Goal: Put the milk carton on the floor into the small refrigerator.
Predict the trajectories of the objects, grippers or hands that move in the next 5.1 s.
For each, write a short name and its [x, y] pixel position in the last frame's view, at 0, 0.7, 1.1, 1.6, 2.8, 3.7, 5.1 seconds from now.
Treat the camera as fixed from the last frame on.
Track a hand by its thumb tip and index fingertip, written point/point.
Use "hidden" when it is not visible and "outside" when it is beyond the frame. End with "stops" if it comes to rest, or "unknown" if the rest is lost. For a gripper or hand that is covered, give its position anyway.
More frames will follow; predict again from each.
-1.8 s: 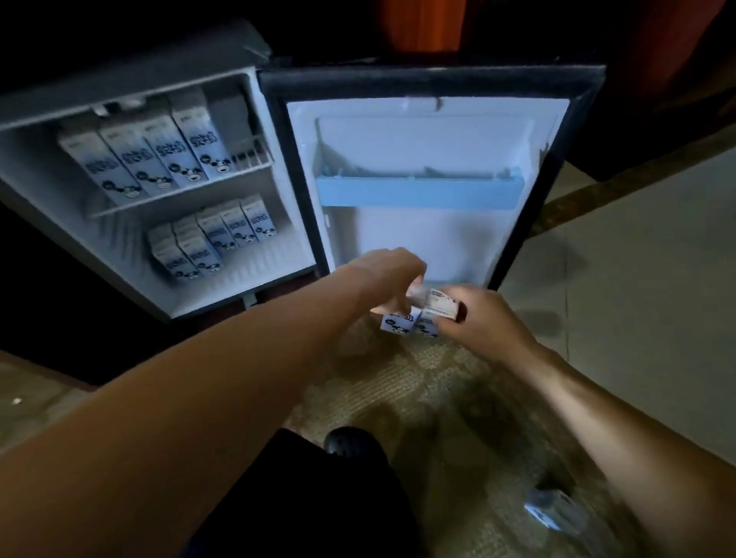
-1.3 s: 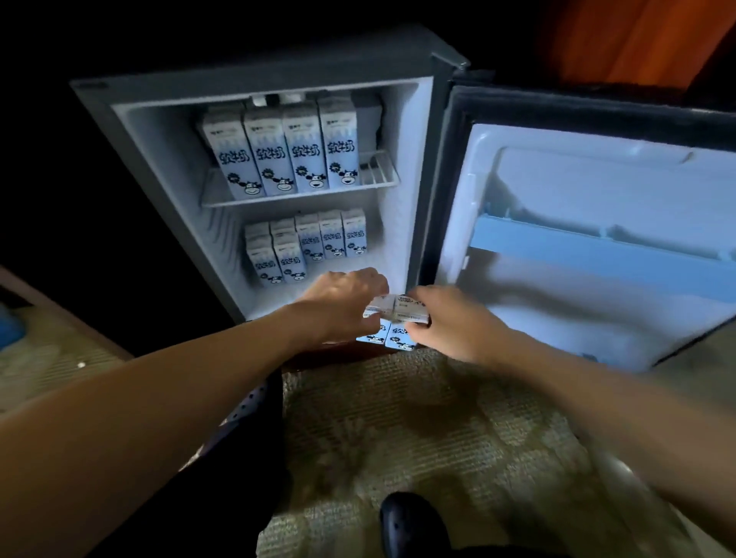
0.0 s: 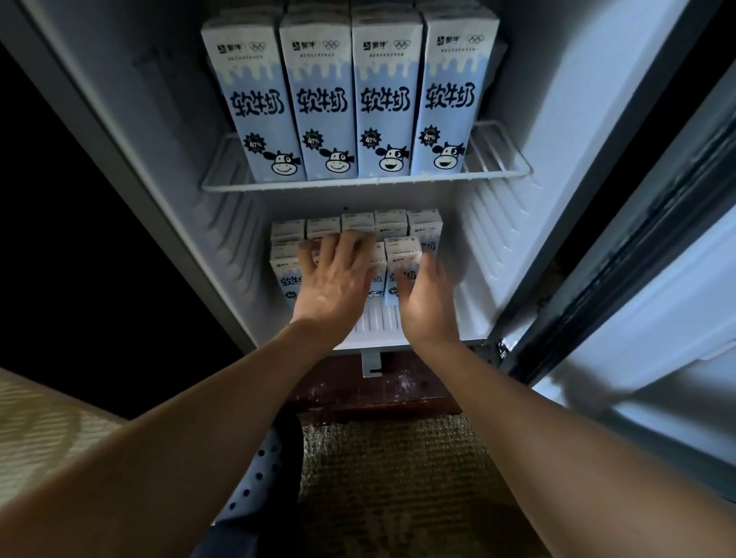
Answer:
left hand: [367, 269]/[367, 236] [362, 284]/[361, 235] [359, 290]/[359, 238] [351, 302]/[357, 235] unknown
right hand: [400, 273]/[416, 247] [404, 279]/[405, 288] [410, 289]/[408, 295] [407, 304]/[411, 303] unknown

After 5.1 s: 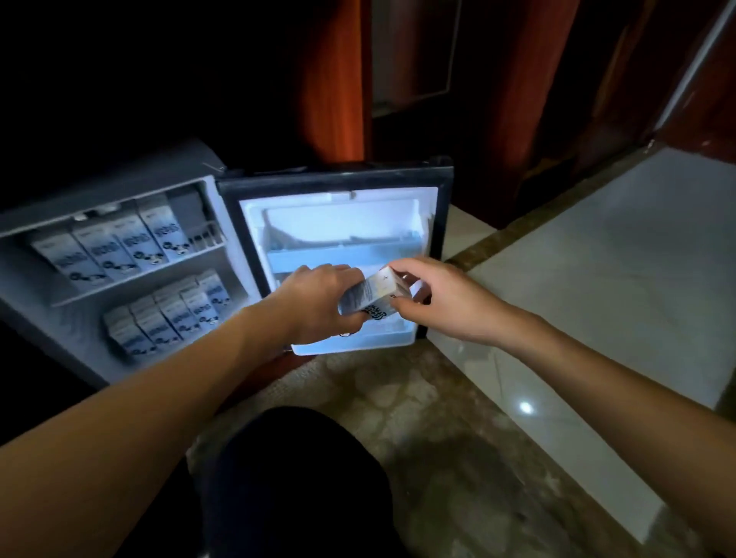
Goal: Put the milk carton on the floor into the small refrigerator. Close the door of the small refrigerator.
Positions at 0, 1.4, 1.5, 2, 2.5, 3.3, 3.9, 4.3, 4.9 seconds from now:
small blue and white milk carton: [374, 295] [218, 299] [218, 298] [216, 297] [222, 297] [222, 297] [222, 297] [222, 297] hidden
mini refrigerator door: [343, 253] [343, 253] [343, 253] [343, 253] [343, 253] [343, 253] [343, 253] [337, 313] [246, 369]
left hand: [369, 315]/[361, 293] [199, 321]/[196, 289] [196, 326]/[197, 291] [198, 326]/[197, 292] [187, 327]/[191, 289] [294, 244]/[297, 187] [354, 235]/[344, 169] [311, 279]/[314, 204] [125, 311]/[160, 265]
right hand: [394, 300]/[382, 277] [231, 300]/[215, 280] [233, 300]/[215, 280] [221, 292]/[210, 276] [206, 299]/[195, 273] [337, 201]/[335, 166] [364, 219]/[369, 161] [342, 262]/[335, 195] [117, 343]/[157, 259]

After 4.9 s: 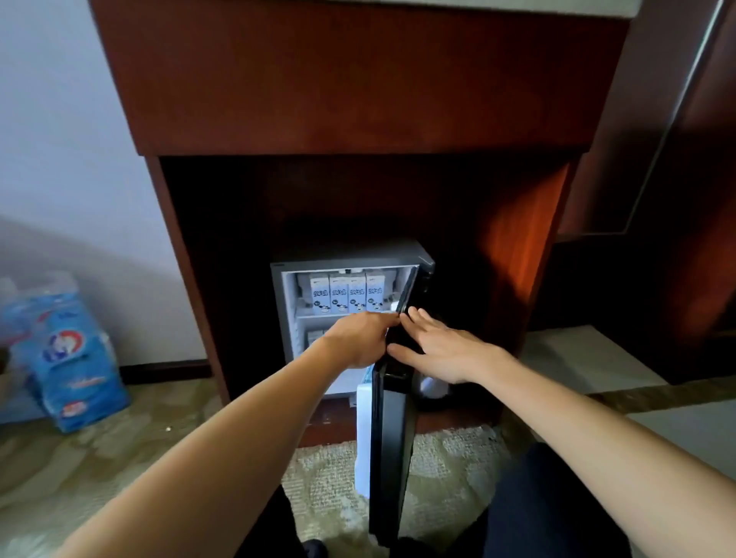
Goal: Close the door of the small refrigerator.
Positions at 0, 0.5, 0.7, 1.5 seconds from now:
mini refrigerator door: [391, 408] [364, 366] [362, 356] [364, 343]
left hand: [383, 332]/[402, 313] [320, 323]/[318, 288] [315, 319]/[309, 278] [312, 311]/[302, 263]
right hand: [388, 346]/[403, 309] [336, 333]/[334, 287] [331, 323]/[324, 277] [322, 308]/[319, 264]

